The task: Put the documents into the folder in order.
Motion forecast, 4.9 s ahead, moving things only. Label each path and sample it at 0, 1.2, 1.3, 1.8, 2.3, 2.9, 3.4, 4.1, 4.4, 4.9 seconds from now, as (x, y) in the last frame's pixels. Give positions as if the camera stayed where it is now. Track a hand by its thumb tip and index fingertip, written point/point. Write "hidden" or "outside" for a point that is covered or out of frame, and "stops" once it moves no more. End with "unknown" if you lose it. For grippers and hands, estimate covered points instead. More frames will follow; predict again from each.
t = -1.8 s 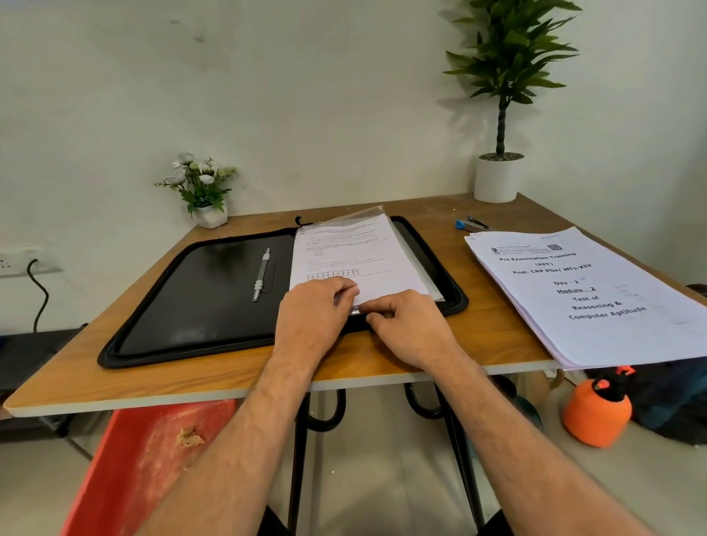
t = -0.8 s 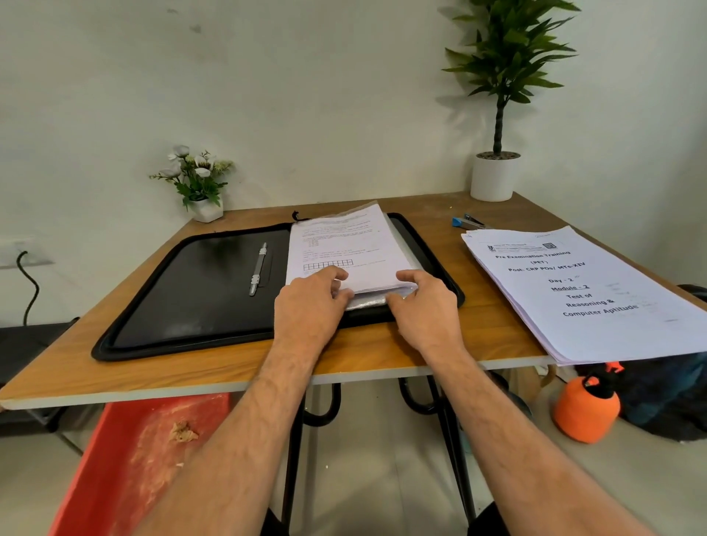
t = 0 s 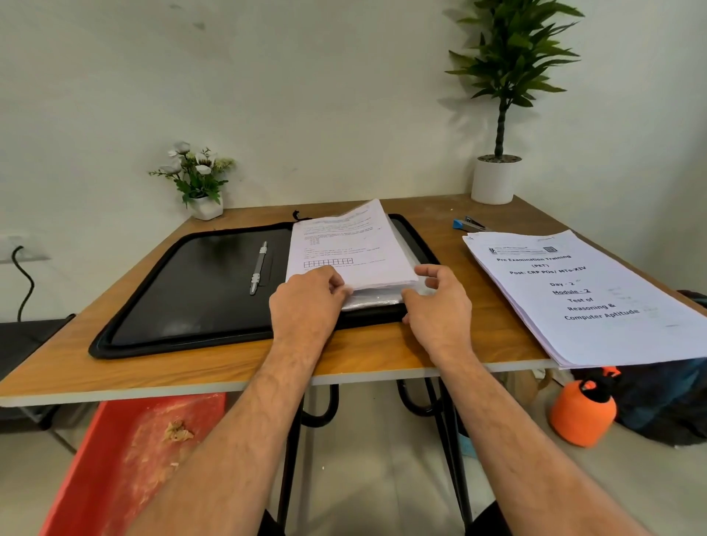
printed worksheet with grid: (347, 248) (333, 231) (313, 213) (229, 270) stops
clear plastic sleeve: (349, 252) (333, 233) (307, 217) (225, 278) stops
stapled training booklet with bold title: (576, 293) (576, 293) (576, 293) (576, 293) (576, 293) (576, 293) (576, 293) (577, 288) (553, 263) (406, 278)
left hand: (350, 279)/(338, 284) (330, 260)/(324, 250) (288, 253)/(291, 250) (234, 290)/(176, 269) (338, 279)/(349, 267) (468, 268)/(469, 249) (481, 241)/(454, 225) (520, 256)/(506, 234) (498, 236)/(495, 221) (342, 227)/(356, 236)
right hand: (406, 288)/(419, 263) (366, 227)/(358, 227) (354, 230)/(347, 228) (362, 264)/(359, 266) (369, 263)/(364, 265) (535, 235)/(527, 230) (569, 267)/(562, 262) (569, 263)/(562, 258) (595, 228)/(592, 219) (444, 254)/(457, 228)

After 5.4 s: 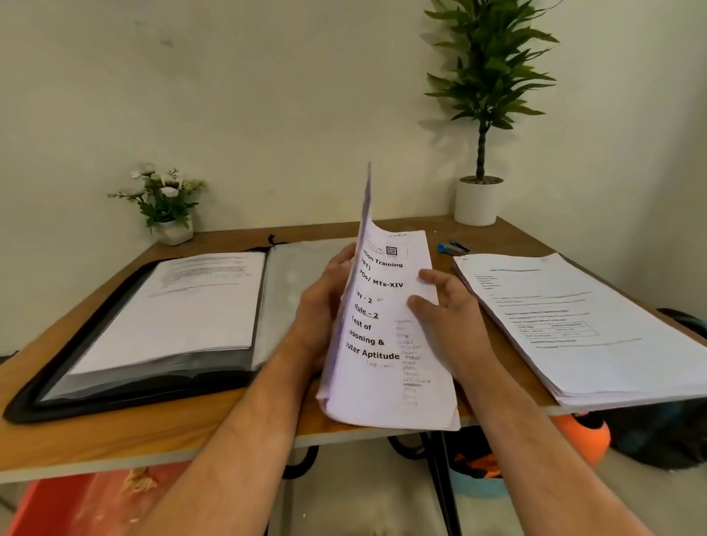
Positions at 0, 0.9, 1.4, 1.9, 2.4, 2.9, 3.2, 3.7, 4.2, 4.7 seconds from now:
stapled training booklet with bold title: (387, 326) (418, 322) (428, 347) (432, 352) (435, 350) (425, 409) (430, 483) (412, 504) (414, 498) (402, 462)
clear plastic sleeve: (298, 287) (298, 287) (298, 287) (326, 308) (324, 306) (303, 299) (292, 299) (309, 294) (316, 300) (308, 300)
left hand: (362, 264)/(386, 267) (362, 288)/(369, 265) (320, 321)/(335, 294) (312, 313)/(310, 294) (308, 308)/(312, 305) (320, 323)/(336, 313) (314, 340)/(342, 328) (282, 294)/(276, 281) (297, 314)/(298, 297) (316, 311)/(318, 298)
right hand: (412, 298)/(417, 277) (399, 303)/(441, 258) (415, 317)/(445, 283) (426, 307)/(443, 270) (430, 289)/(447, 264) (408, 344)/(413, 310) (405, 388)/(413, 288) (393, 405)/(355, 348) (396, 407)/(357, 357) (377, 377)/(366, 324)

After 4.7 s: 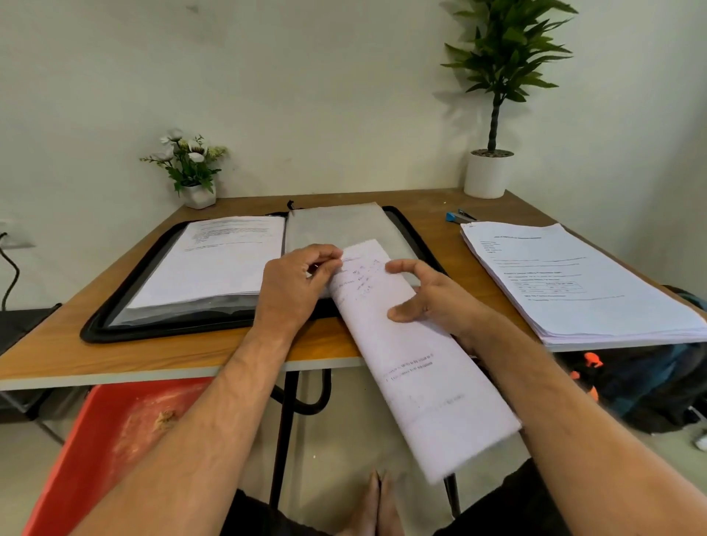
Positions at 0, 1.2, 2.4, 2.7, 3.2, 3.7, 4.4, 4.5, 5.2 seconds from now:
stapled training booklet with bold title: (411, 348) (352, 270) (369, 263) (357, 266) (359, 260) (365, 257) (354, 254) (354, 253) (348, 244)
clear plastic sleeve: (342, 232) (358, 248) (353, 239) (351, 239) (345, 237) (353, 237) stops
left hand: (337, 261)/(339, 251) (337, 261)/(338, 252) (356, 287)/(337, 231) (340, 291)/(342, 248) (330, 284)/(339, 259) (329, 269)/(335, 264) (353, 264)/(350, 257) stops
right hand: (389, 316)/(380, 273) (367, 299)/(372, 265) (415, 286)/(419, 263) (391, 289)/(409, 263) (410, 280)/(419, 266) (408, 282)/(413, 273) (387, 298)/(407, 262) (390, 291)/(407, 261) (370, 276)/(366, 263)

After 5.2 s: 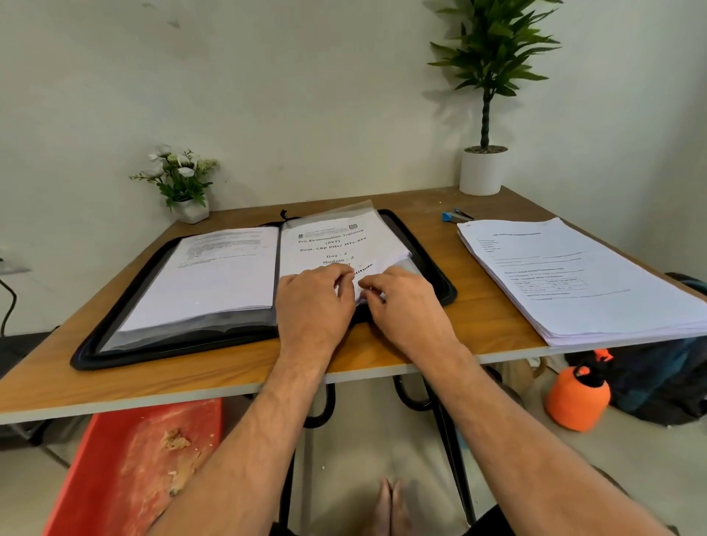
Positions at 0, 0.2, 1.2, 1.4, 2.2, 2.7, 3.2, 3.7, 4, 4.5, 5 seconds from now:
stapled training booklet with bold title: (340, 253) (338, 250) (339, 248) (337, 249) (332, 249) (257, 208) (220, 272) stops
clear plastic sleeve: (342, 251) (341, 250) (342, 251) (340, 253) (334, 253) (251, 211) (221, 278) stops
left hand: (350, 268)/(349, 264) (349, 268)/(348, 263) (349, 269)/(349, 264) (350, 271)/(349, 266) (350, 269)/(339, 263) (239, 256)/(256, 257) (225, 299)/(144, 304) (336, 274)/(334, 258) (357, 286)/(360, 276) (394, 269)/(393, 257) (463, 233)/(442, 216)
right hand: (365, 285)/(361, 271) (358, 282)/(357, 280) (359, 272)/(372, 268) (383, 270)/(398, 247) (360, 273)/(371, 219) (347, 286)/(345, 248) (353, 295)/(342, 259) (362, 282)/(358, 280) (395, 288)/(380, 277) (474, 245)/(461, 236) (519, 251)/(509, 248)

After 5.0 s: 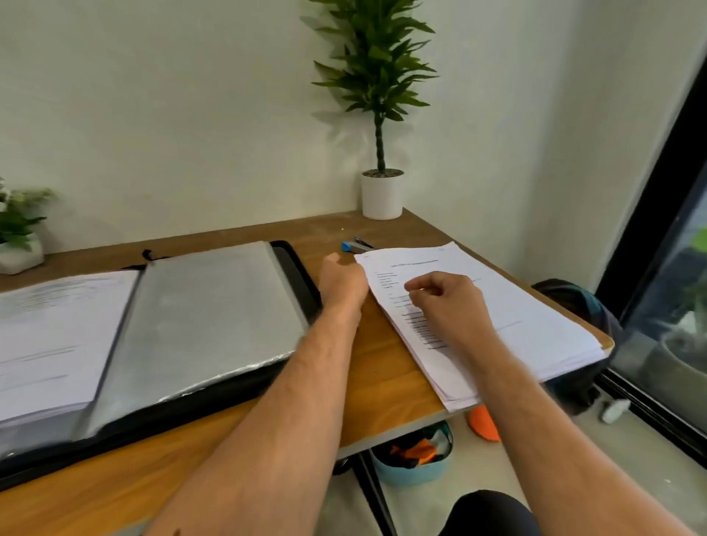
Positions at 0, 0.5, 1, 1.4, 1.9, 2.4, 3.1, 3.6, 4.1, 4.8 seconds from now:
stapled form with small table: (475, 315) (475, 315) (476, 320) (474, 313) (471, 311) (357, 303) (175, 398) (222, 393) (269, 370) (281, 366)
clear plastic sleeve: (201, 326) (201, 326) (201, 326) (201, 326) (201, 326) (201, 326) (201, 326) (201, 326) (201, 326) (196, 310)
left hand: (357, 270)/(335, 250) (360, 247)/(344, 227) (368, 254)/(362, 256) (380, 240)/(361, 224) (399, 260)/(399, 244) (285, 247)/(292, 237) (141, 339)/(137, 319) (258, 319)/(224, 284) (235, 332)/(231, 303) (174, 350)/(178, 348)
right hand: (415, 287)/(404, 284) (413, 287)/(404, 284) (413, 286)/(404, 282) (412, 286)/(404, 281) (417, 278)/(410, 268) (420, 240)/(438, 212) (265, 377)/(297, 276) (302, 298)/(264, 330) (266, 362)/(330, 265) (299, 327)/(310, 281)

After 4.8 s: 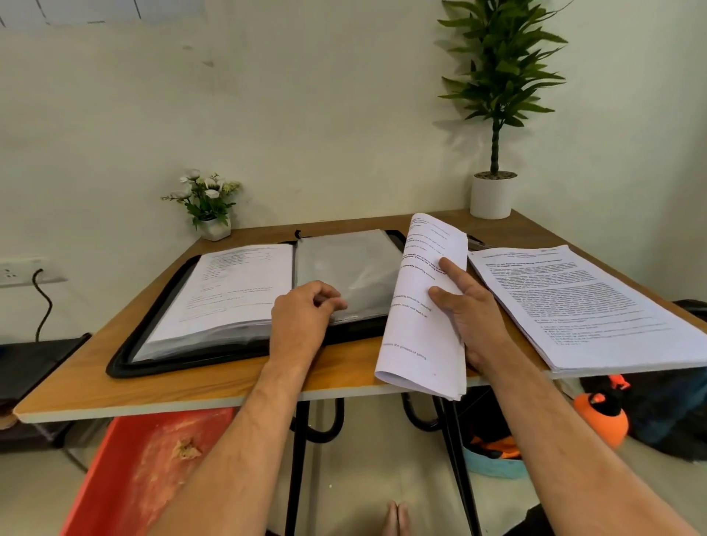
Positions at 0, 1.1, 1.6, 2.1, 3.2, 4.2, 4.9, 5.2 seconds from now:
stapled form with small table: (428, 306) (428, 324) (409, 363) (417, 379) (437, 389) (362, 303) (372, 286) (373, 286)
clear plastic sleeve: (349, 272) (344, 270) (331, 252) (346, 252) (352, 262) (354, 274) (352, 266) (354, 266)
left hand: (341, 295)/(343, 294) (343, 297)/(353, 291) (326, 299)/(327, 306) (311, 292)/(328, 276) (340, 286)/(342, 278) (344, 288)/(342, 277) (364, 314)/(350, 269) (353, 318)/(351, 275)
right hand: (428, 290)/(437, 259) (419, 321)/(441, 265) (414, 371)/(383, 294) (418, 375)/(397, 288) (426, 370)/(388, 312) (375, 332)/(382, 290) (412, 308)/(408, 281) (409, 308)/(412, 276)

